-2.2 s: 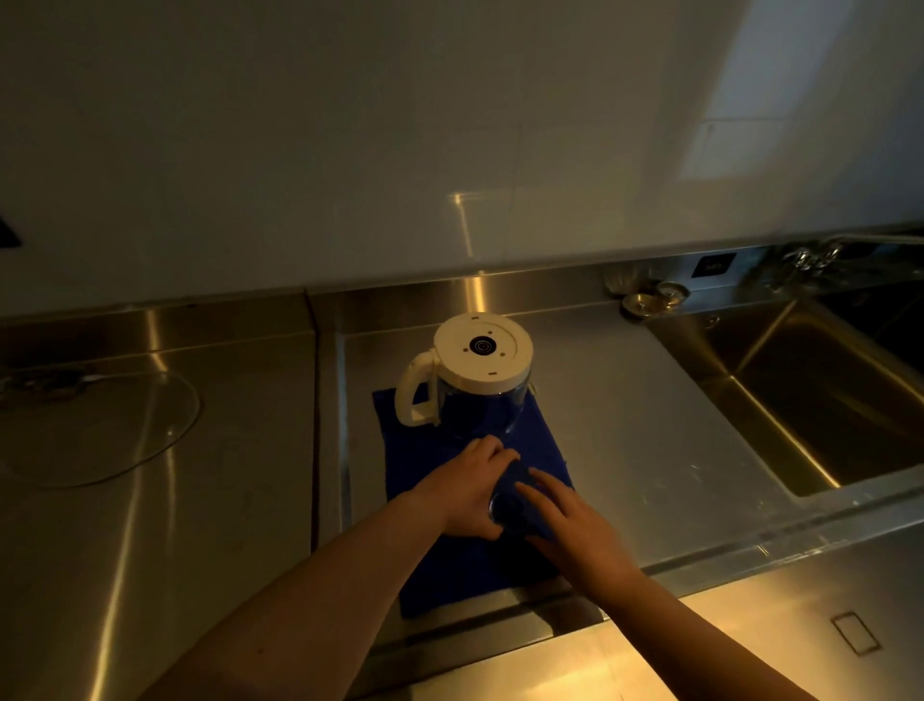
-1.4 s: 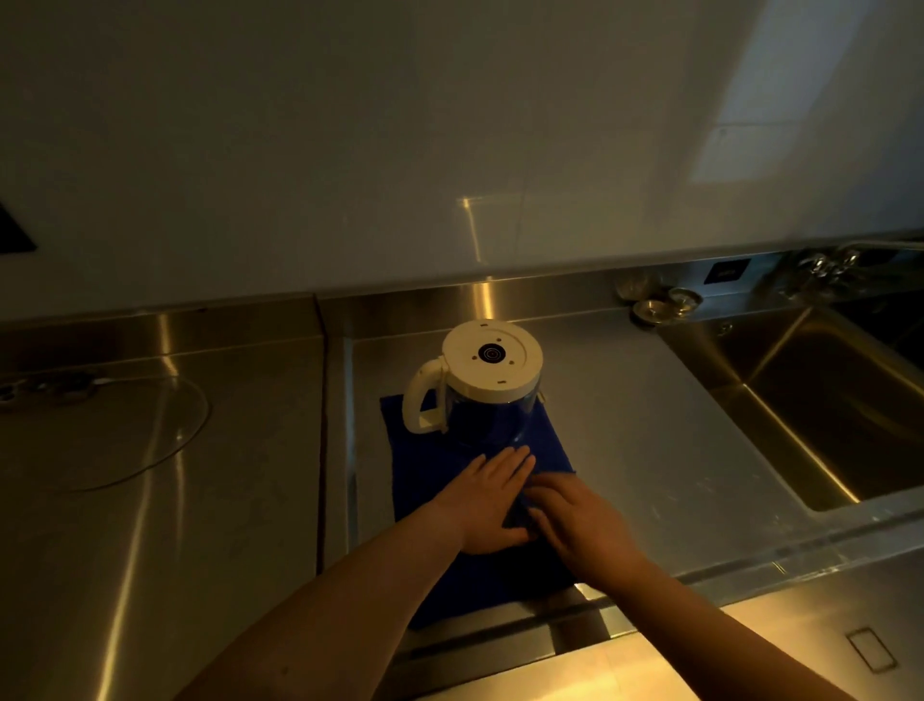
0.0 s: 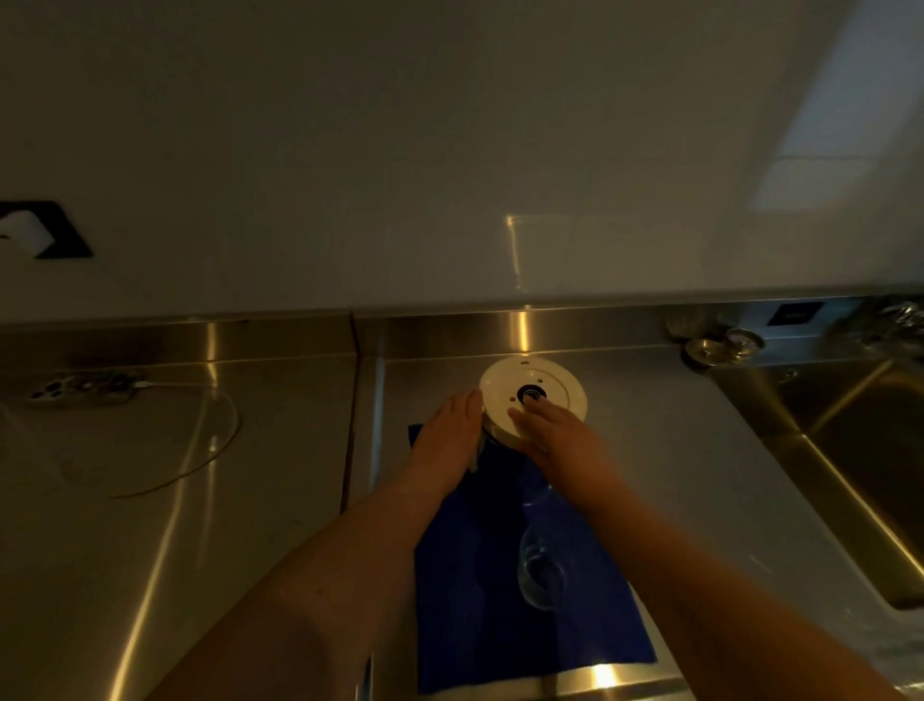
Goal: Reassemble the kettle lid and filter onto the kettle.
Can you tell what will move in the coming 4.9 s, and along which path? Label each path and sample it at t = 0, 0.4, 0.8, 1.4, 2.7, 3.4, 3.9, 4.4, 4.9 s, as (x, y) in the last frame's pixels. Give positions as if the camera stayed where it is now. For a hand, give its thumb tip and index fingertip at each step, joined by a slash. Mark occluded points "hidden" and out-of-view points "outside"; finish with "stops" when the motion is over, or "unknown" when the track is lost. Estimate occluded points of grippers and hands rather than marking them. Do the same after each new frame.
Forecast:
glass kettle with white handle and base: (523, 422) (535, 418) (549, 422) (555, 426) (569, 432) (526, 444) (530, 446) (518, 426) (506, 425)
left hand: (481, 436)/(479, 377) (492, 430)/(499, 366) (520, 413)/(531, 355) (533, 406)/(526, 362) (569, 380)/(581, 355) (513, 403)/(532, 368) (518, 401)/(526, 373) (511, 383)/(521, 361) (531, 399)/(529, 368)
right hand: (521, 440)/(512, 403) (542, 435)/(533, 397) (575, 433)/(568, 394) (577, 414)/(572, 363) (615, 411)/(596, 365) (564, 428)/(557, 387) (545, 427)/(540, 382) (541, 406)/(535, 352) (565, 414)/(553, 372)

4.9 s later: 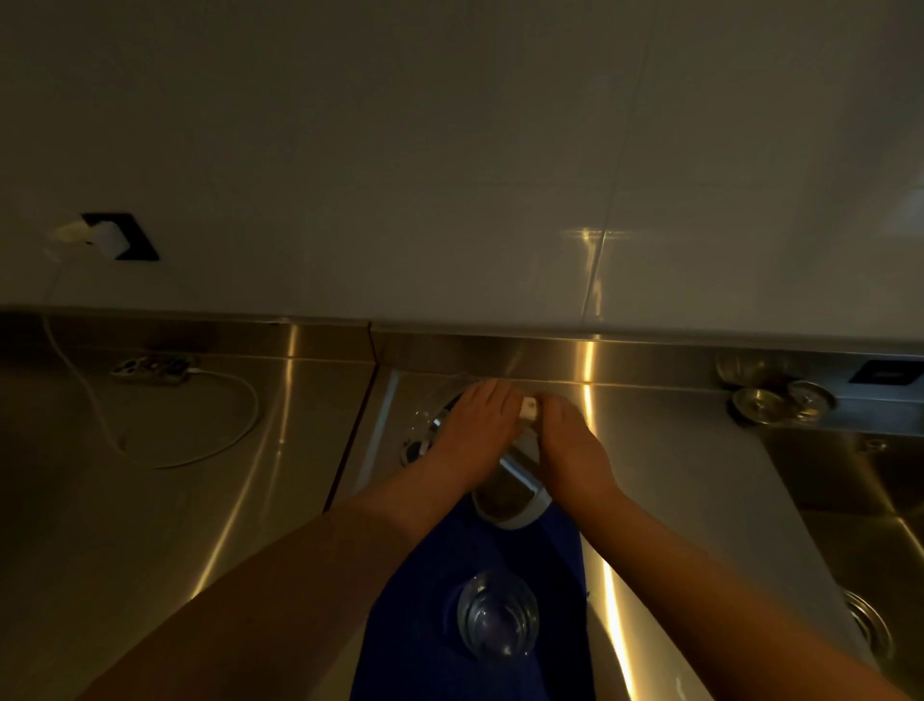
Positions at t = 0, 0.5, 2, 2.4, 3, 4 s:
glass kettle with white handle and base: (491, 460) (489, 465) (540, 480) (539, 483) (535, 486) outside
clear straight drinking glass: (497, 616) (497, 616) (497, 616) (496, 622) (494, 630) outside
left hand: (507, 440)/(510, 406) (521, 436)/(494, 367) (569, 569)/(573, 502) (555, 635)/(545, 559) (498, 662)/(521, 568) outside
right hand: (537, 462)/(530, 415) (513, 449)/(503, 399) (586, 494)/(571, 486) (581, 492)/(565, 485) (579, 492)/(567, 493) outside

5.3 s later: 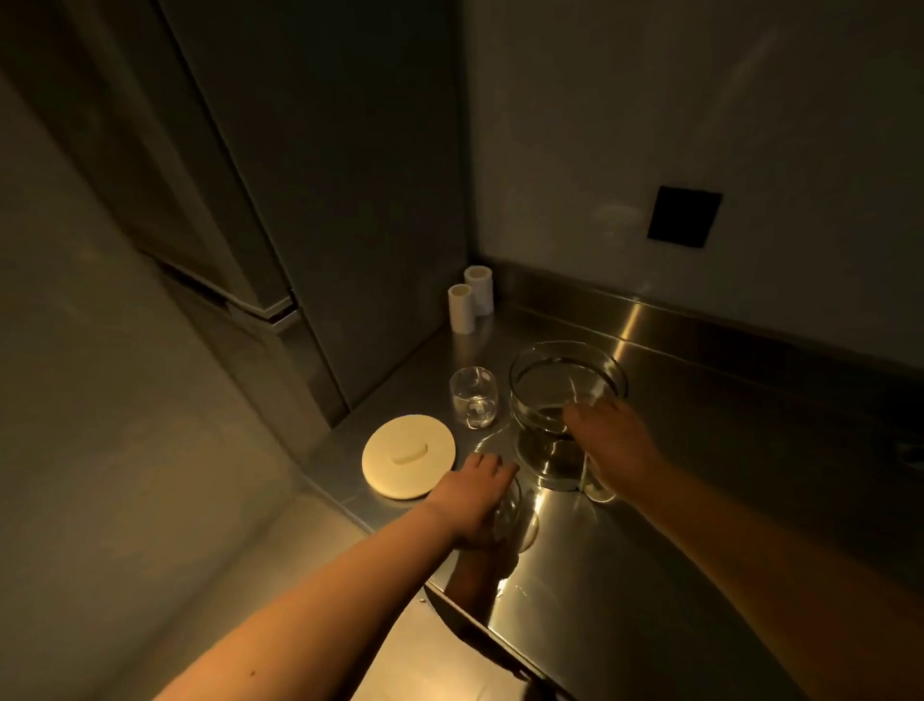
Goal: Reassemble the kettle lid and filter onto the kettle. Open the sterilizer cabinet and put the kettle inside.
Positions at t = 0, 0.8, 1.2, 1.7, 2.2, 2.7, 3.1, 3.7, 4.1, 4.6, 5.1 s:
lower sterilizer cabinet door: (248, 369) (248, 369) (248, 369) (248, 369) (243, 383) (235, 397) (200, 429) (144, 478) (164, 493) (190, 520) (213, 505)
left hand: (503, 527)/(518, 451) (493, 517)/(486, 426) (269, 384)/(263, 334) (183, 321)/(193, 282) (192, 321)/(203, 281) (185, 322)/(191, 286) (128, 372)/(130, 327) (42, 404)/(82, 359) (15, 446)/(67, 392) (39, 474)/(100, 412) (61, 461)/(143, 414)
right hand: (579, 454)/(562, 416) (518, 424)/(505, 396) (283, 365)/(279, 346) (197, 328)/(197, 303) (212, 330)/(210, 298) (209, 327)/(197, 301) (177, 374)/(156, 339) (80, 396)/(110, 360) (54, 408)/(105, 383) (45, 444)/(91, 402) (61, 425)/(116, 395)

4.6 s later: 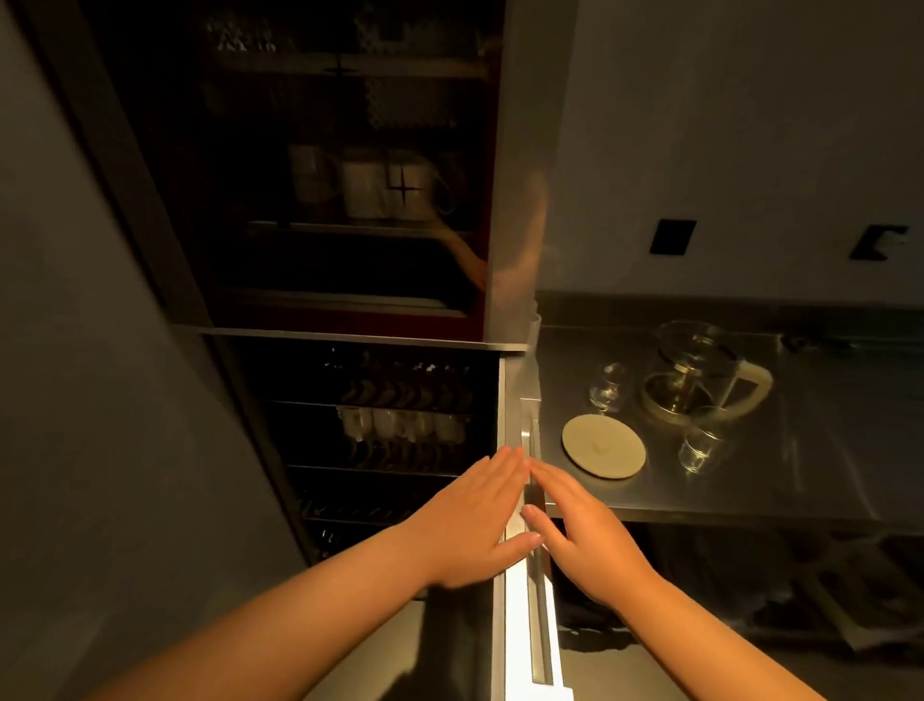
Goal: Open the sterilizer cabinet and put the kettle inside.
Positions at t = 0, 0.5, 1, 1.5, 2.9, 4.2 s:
lower sterilizer cabinet door: (520, 578) (525, 546) (507, 561) (520, 562) stops
left hand: (543, 530)/(537, 454) (533, 516)/(561, 443) (525, 452)/(562, 430) (553, 418)/(584, 385) (604, 449)/(617, 427) (604, 442)/(608, 427)
right hand: (514, 506)/(516, 451) (503, 486)/(510, 443) (511, 438)/(522, 413) (539, 411)/(563, 387) (680, 374)/(696, 350) (681, 366)/(685, 367)

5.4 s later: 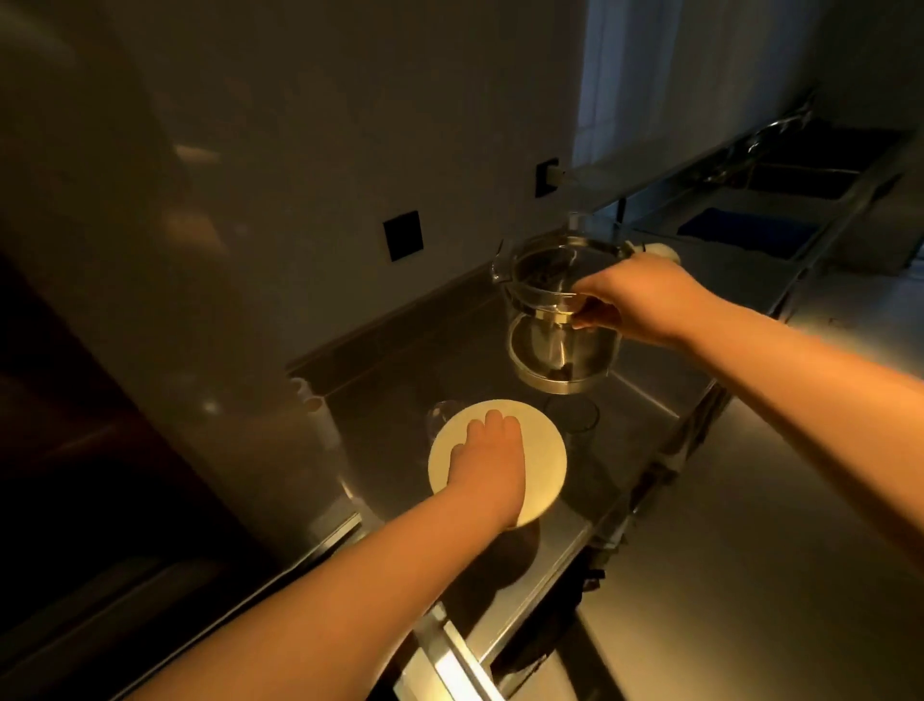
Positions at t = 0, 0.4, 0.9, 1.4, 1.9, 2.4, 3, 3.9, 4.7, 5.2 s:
glass kettle with white handle and base: (563, 314) (575, 332) outside outside outside outside outside outside outside outside
round white kettle lid: (497, 463) (439, 613) outside outside outside outside outside outside outside outside
left hand: (507, 503)/(508, 423) (469, 606)/(471, 475) outside outside outside outside outside outside unknown
right hand: (578, 320)/(568, 311) (597, 352)/(582, 316) unknown

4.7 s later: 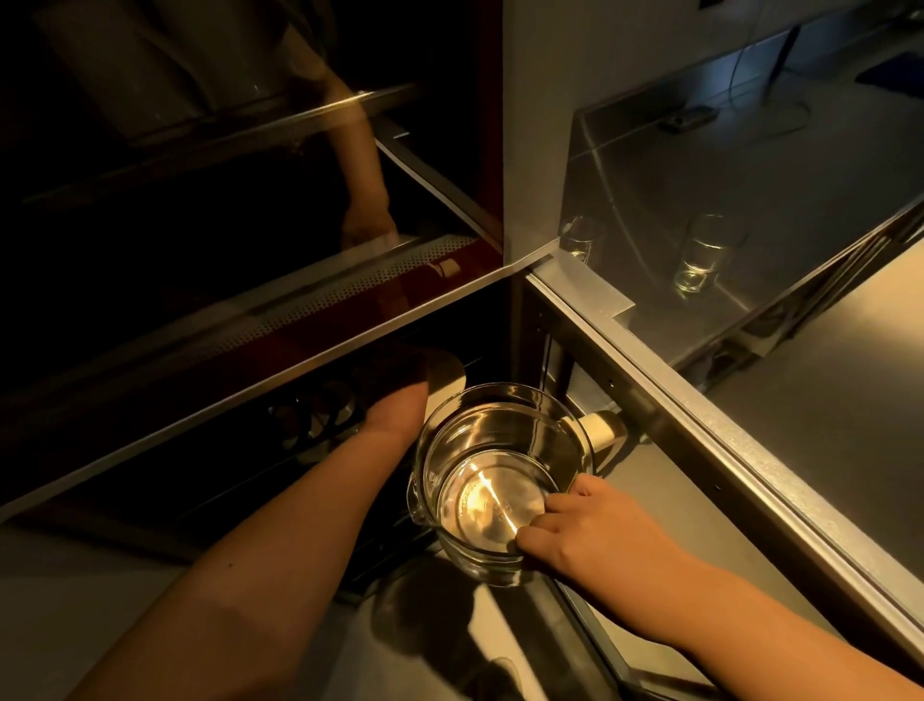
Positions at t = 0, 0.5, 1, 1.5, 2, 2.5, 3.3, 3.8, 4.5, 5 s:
glass kettle with white handle and base: (500, 481) (502, 485) (500, 480) (500, 482) (501, 484) (501, 490) (495, 529) (485, 637) outside (361, 693)
round white kettle lid: (412, 392) (423, 380) (407, 365) (407, 365) (407, 365) (407, 365) (407, 365) hidden hidden hidden
right hand: (557, 592)/(530, 567) (566, 593)/(534, 566) (555, 585)/(527, 563) (550, 586)/(527, 565) (549, 582)/(529, 566) (550, 582)/(526, 562) (514, 567)/(477, 544) (496, 646)/(481, 647) (611, 579)/(577, 629) (608, 502)/(569, 523)

